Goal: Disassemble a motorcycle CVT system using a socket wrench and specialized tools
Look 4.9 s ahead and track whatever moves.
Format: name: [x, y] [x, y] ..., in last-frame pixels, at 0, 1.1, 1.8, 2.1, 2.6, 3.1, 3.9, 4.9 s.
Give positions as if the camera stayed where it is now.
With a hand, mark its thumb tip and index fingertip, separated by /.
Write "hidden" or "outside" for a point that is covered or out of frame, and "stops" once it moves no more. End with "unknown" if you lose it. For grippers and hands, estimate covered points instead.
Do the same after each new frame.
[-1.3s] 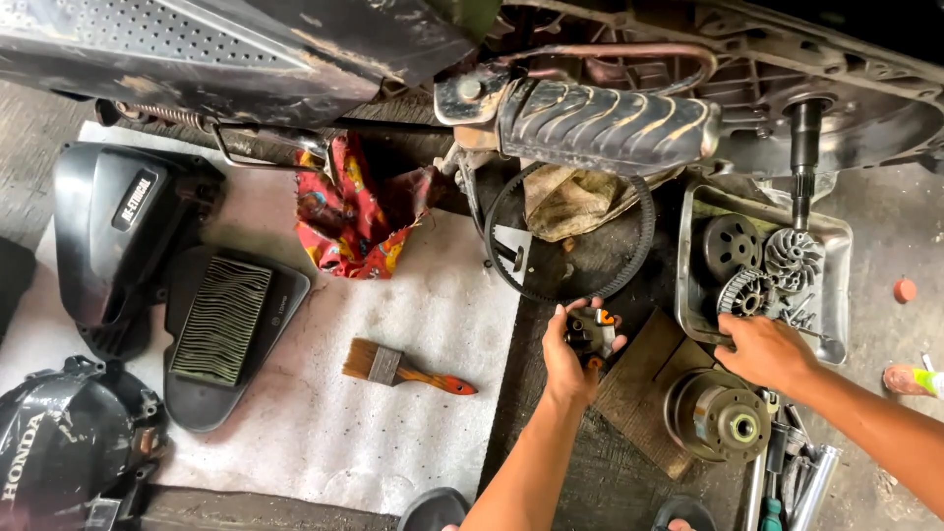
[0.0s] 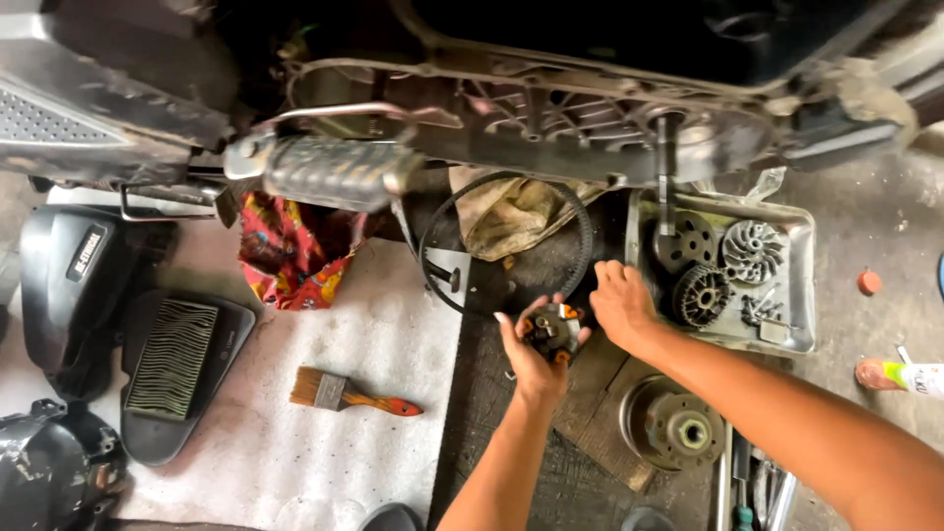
metal ramp plate with orange sliders: [550, 332] [892, 353] [662, 320] [687, 321] [760, 270] [749, 211] [690, 245] [690, 245]
metal parts tray: [720, 271] [720, 271] [720, 271] [720, 271] [720, 271] [720, 271] [697, 271] [706, 312]
small roller weights: hidden [656, 312] [632, 305] [643, 307] [629, 319] stops
left hand: [493, 311]/[543, 295] [684, 313]/[705, 290] [588, 293]/[575, 279] [601, 289]/[592, 293] [646, 257]/[641, 249] [649, 209]/[638, 202] [590, 281]/[586, 280] [574, 298]/[607, 333]
right hand: [606, 299]/[610, 298] [638, 296]/[624, 295] [636, 317]/[622, 307] [638, 330]/[624, 306] [796, 296]/[793, 286] [792, 309]/[791, 300] [783, 316]/[783, 305] [772, 336]/[756, 336]

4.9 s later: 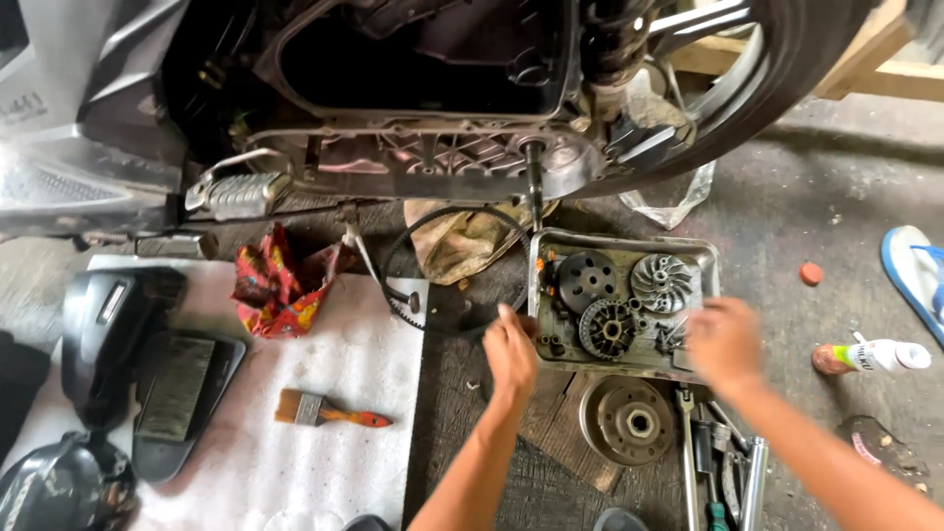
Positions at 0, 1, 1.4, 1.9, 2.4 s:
metal parts tray: [624, 305] [611, 288] stops
left hand: [502, 306]/[540, 334] [612, 303]/[667, 309] [701, 378]/[672, 395] [659, 326]/[671, 338] outside
right hand: [694, 321]/[684, 324] [632, 331]/[611, 301] [684, 386]/[690, 387] [913, 492]/[928, 509] outside

